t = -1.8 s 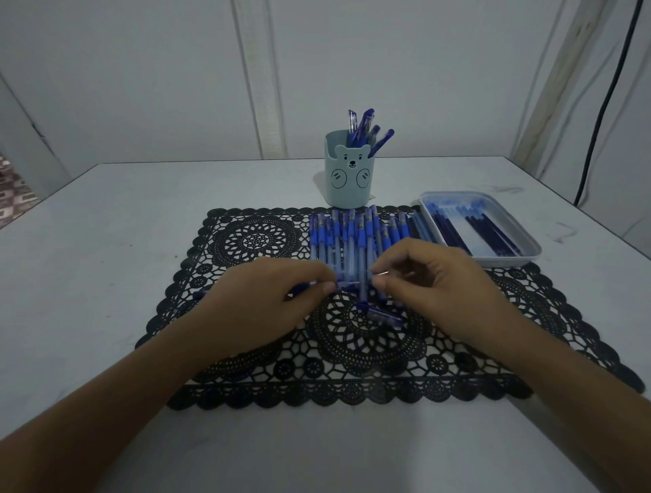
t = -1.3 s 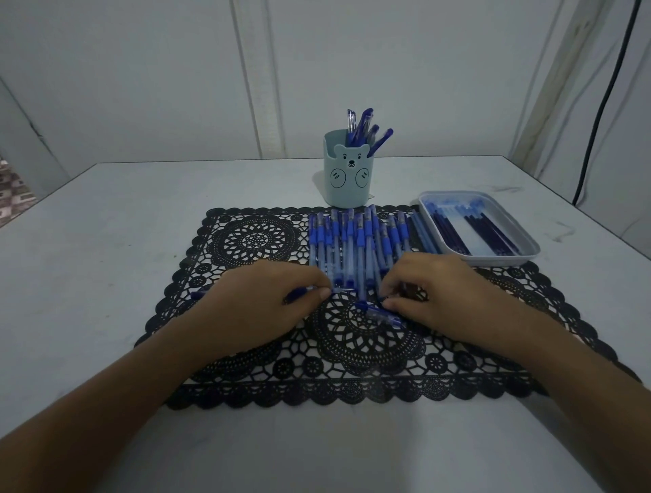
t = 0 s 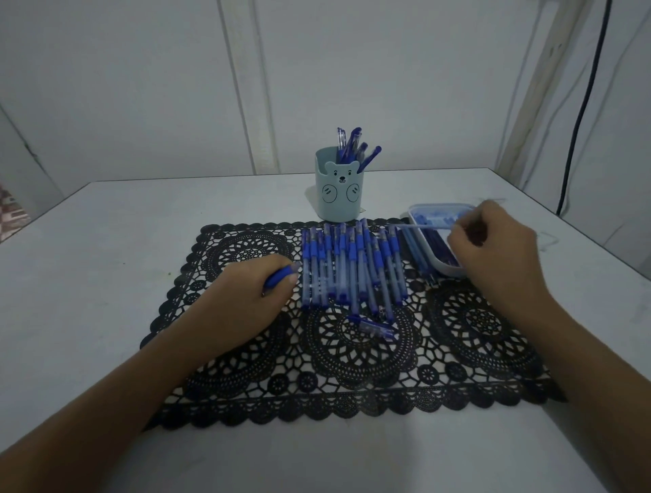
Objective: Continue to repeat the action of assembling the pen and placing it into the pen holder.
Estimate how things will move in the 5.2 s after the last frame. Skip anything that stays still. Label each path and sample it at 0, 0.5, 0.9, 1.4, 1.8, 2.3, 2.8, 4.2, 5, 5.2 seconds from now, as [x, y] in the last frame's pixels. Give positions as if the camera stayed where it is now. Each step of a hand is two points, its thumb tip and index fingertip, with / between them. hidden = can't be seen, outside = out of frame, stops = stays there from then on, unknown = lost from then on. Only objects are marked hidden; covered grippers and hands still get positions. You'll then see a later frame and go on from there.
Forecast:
blue gel pen: [273, 280] [286, 286] [286, 289] [287, 290] [286, 286] [277, 284] [280, 282] [297, 304] stops
dark blue ink refill: hidden hidden hidden hidden [408, 215] [365, 265] [363, 264] [339, 296] stops
left hand: [295, 275]/[299, 282] [309, 288]/[315, 278] [312, 289]/[315, 286] [313, 293]/[313, 292] [309, 286]/[311, 282] [305, 281]/[305, 279] [304, 279]/[307, 276] [325, 305]/[333, 301] stops
right hand: [457, 223]/[459, 229] [419, 239]/[431, 249] [450, 243]/[457, 253] [459, 246]/[471, 254] [431, 228]/[421, 217] [389, 263]/[373, 255] [389, 264]/[373, 255] [372, 278]/[355, 271] [368, 315]/[353, 311] [369, 311]/[355, 307]

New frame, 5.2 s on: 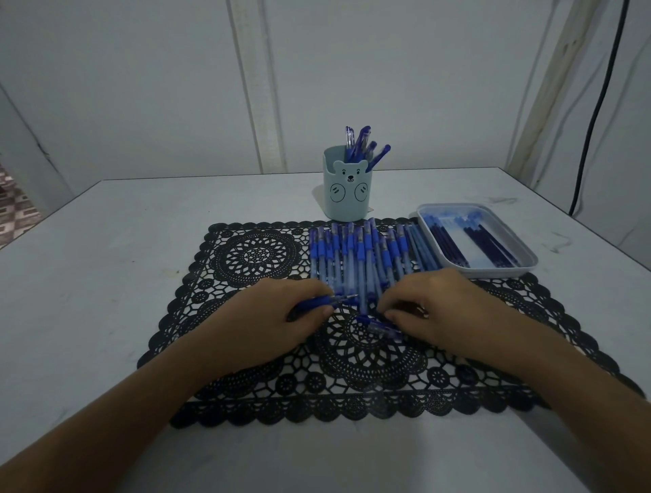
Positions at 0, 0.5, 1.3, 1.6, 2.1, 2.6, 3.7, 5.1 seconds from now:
blue gel pen: [307, 304] [307, 306] [322, 313] [323, 317] [330, 316] [333, 305] [313, 297] [307, 112]
clear and blue pen cap: [384, 329] [384, 329] [384, 329] [384, 329] [384, 329] [384, 329] [370, 292] [313, 47]
silver pen tip cone: hidden [369, 291] [365, 304] [365, 312] [366, 310] [362, 300] [349, 292] hidden
left hand: [334, 306]/[339, 302] [336, 308]/[341, 304] [351, 316]/[357, 310] [354, 321]/[359, 315] [361, 321]/[357, 320] [354, 308]/[357, 306] [336, 300]/[337, 302] [318, 73]/[317, 70]
right hand: [378, 312]/[364, 308] [370, 296]/[362, 289] [349, 304]/[358, 311] [349, 314]/[362, 318] [360, 283]/[377, 330] [368, 299]/[371, 313] [384, 300]/[382, 294] [370, 282]/[364, 247]

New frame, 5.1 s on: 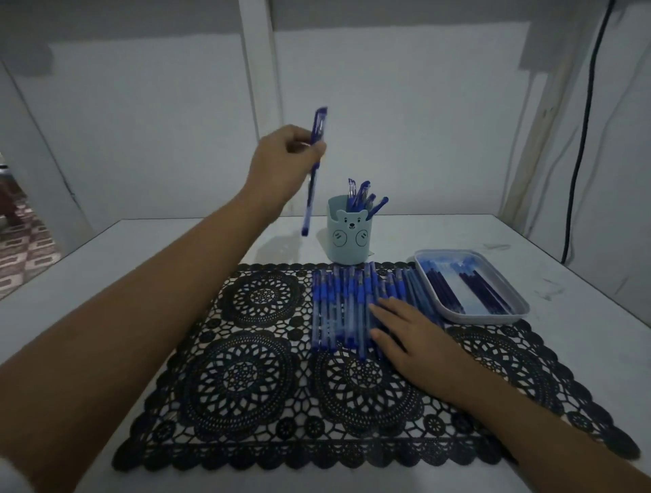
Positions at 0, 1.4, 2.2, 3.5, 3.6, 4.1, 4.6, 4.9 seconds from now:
blue gel pen: [316, 309] [316, 309] [313, 326] [334, 353] [335, 351] [312, 327] [324, 339] [331, 343]
clear and blue pen cap: hidden hidden hidden hidden hidden [385, 346] [383, 372] [383, 372]
silver pen tip cone: hidden hidden hidden hidden hidden [352, 312] [369, 329] [371, 339]
left hand: [323, 143]/[323, 140] [314, 284]/[298, 297] [324, 298]/[302, 308] [335, 350]/[332, 345] [334, 350]/[332, 344] [321, 327]/[319, 323] [334, 340]/[333, 336] [338, 345]/[337, 340]
right hand: [368, 326]/[363, 291] [369, 324]/[362, 291] [370, 326]/[363, 295] [354, 354]/[348, 350] [355, 356]/[351, 349] [370, 354]/[371, 339] [375, 313]/[385, 346] [371, 326]/[379, 357]

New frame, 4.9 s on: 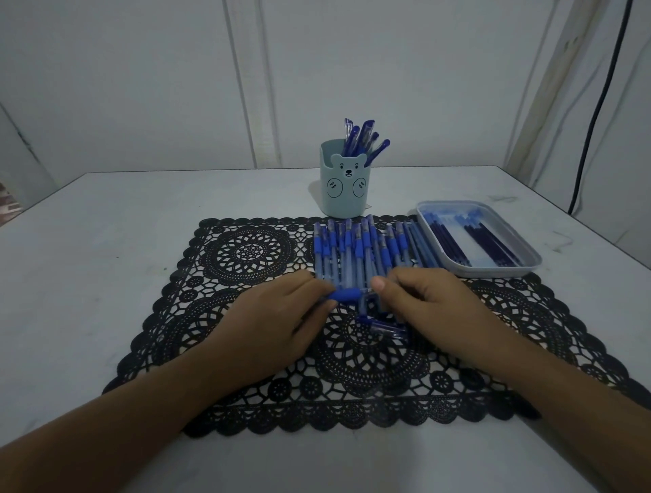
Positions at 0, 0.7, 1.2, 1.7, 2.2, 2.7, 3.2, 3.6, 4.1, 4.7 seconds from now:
blue gel pen: [332, 296] [335, 298] [336, 300] [336, 299] [327, 291] [322, 282] [333, 295] [314, 276] [309, 267] [312, 268]
silver pen tip cone: [374, 293] [371, 294] [374, 294] [379, 290] [395, 270] hidden hidden hidden hidden hidden
empty clear pen refill: hidden hidden hidden hidden [369, 279] [359, 268] [365, 290] [405, 239] [425, 234] hidden
left hand: [336, 301]/[335, 296] [337, 293]/[339, 297] [335, 299]/[339, 298] [337, 296]/[340, 298] [330, 290]/[335, 295] [321, 281]/[325, 292] [335, 297]/[340, 297] [319, 276]/[320, 282] [306, 269]/[316, 277] [307, 272]/[318, 278]
right hand: [374, 279]/[383, 313] [362, 294]/[368, 305] [373, 286]/[375, 309] [365, 295]/[358, 279] [386, 274]/[382, 265] [369, 313]/[348, 301] [364, 284]/[355, 275] [461, 208]/[450, 216] [438, 242]/[439, 240] [458, 245]/[465, 252]

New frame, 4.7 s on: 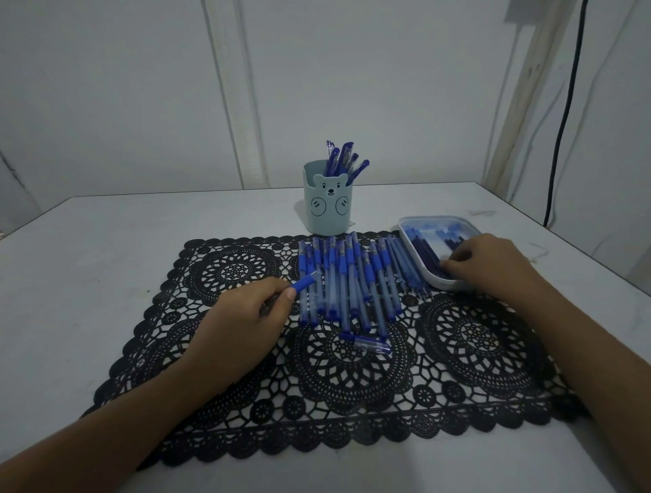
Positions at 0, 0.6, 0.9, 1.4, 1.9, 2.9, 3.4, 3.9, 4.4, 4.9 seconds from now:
blue gel pen: [295, 287] [293, 285] [287, 281] [290, 284] [311, 308] [302, 298] [305, 302] [314, 310] stops
silver pen tip cone: hidden hidden hidden hidden hidden [361, 273] [361, 283] [357, 302] [358, 299] [360, 306]
dark blue ink refill: hidden [434, 227] [396, 238] [371, 263] [370, 289] [346, 281] [346, 287] hidden hidden hidden
left hand: [290, 291]/[301, 296] [291, 289]/[302, 292] [286, 285]/[296, 277] [289, 288]/[298, 278] [314, 313]/[321, 304] [305, 302]/[314, 291] [309, 307]/[318, 297] [317, 315]/[329, 301] stops
right hand: [439, 259]/[446, 266] [455, 237]/[457, 244] [411, 238]/[403, 239] [405, 255]/[398, 257] [397, 276]/[387, 274] [365, 275]/[357, 270] [359, 289]/[350, 281] [350, 287]/[364, 316] [348, 304]/[351, 309] [348, 312]/[351, 311]

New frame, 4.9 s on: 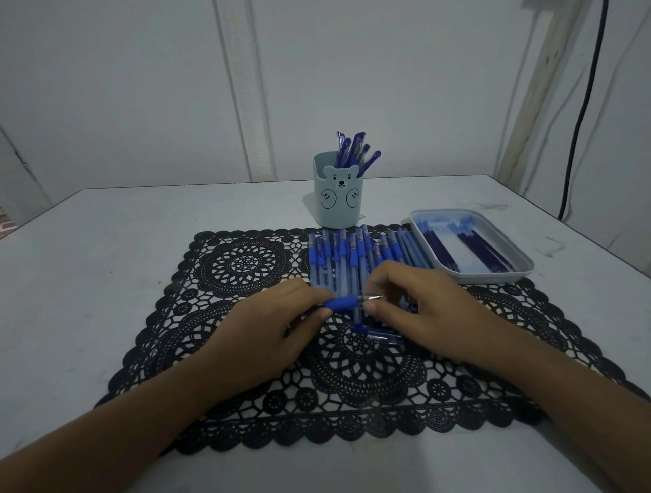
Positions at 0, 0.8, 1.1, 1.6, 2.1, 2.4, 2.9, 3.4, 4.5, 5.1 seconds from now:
blue gel pen: [327, 305] [319, 296] [319, 296] [328, 306] [284, 243] [291, 105] [339, 158] hidden hidden hidden
blue gel pen: [313, 272] [313, 272] [313, 272] [313, 272] [313, 272] [313, 272] [313, 272] [313, 272] [325, 286] [342, 305]
clear and blue pen cap: [384, 336] [390, 286] [400, 279] [377, 300] [312, 212] [296, 49] hidden hidden hidden hidden
silver pen tip cone: [373, 298] [364, 284] [364, 285] hidden hidden hidden hidden hidden hidden hidden
left hand: [332, 309]/[343, 296] [326, 297]/[334, 292] [325, 300]/[332, 293] [328, 306]/[338, 303] [290, 242]/[289, 233] [292, 96]/[293, 94] [330, 150]/[332, 150] [313, 235]/[305, 236] [334, 290]/[327, 282] [345, 303]/[343, 297]
right hand: [360, 305]/[364, 303] [388, 287]/[388, 294] [386, 279]/[375, 283] [358, 302]/[345, 291] [370, 268]/[363, 236] [362, 280]/[353, 248] [363, 280]/[352, 246] [363, 280]/[352, 247] [349, 300]/[344, 268] [352, 312]/[360, 313]

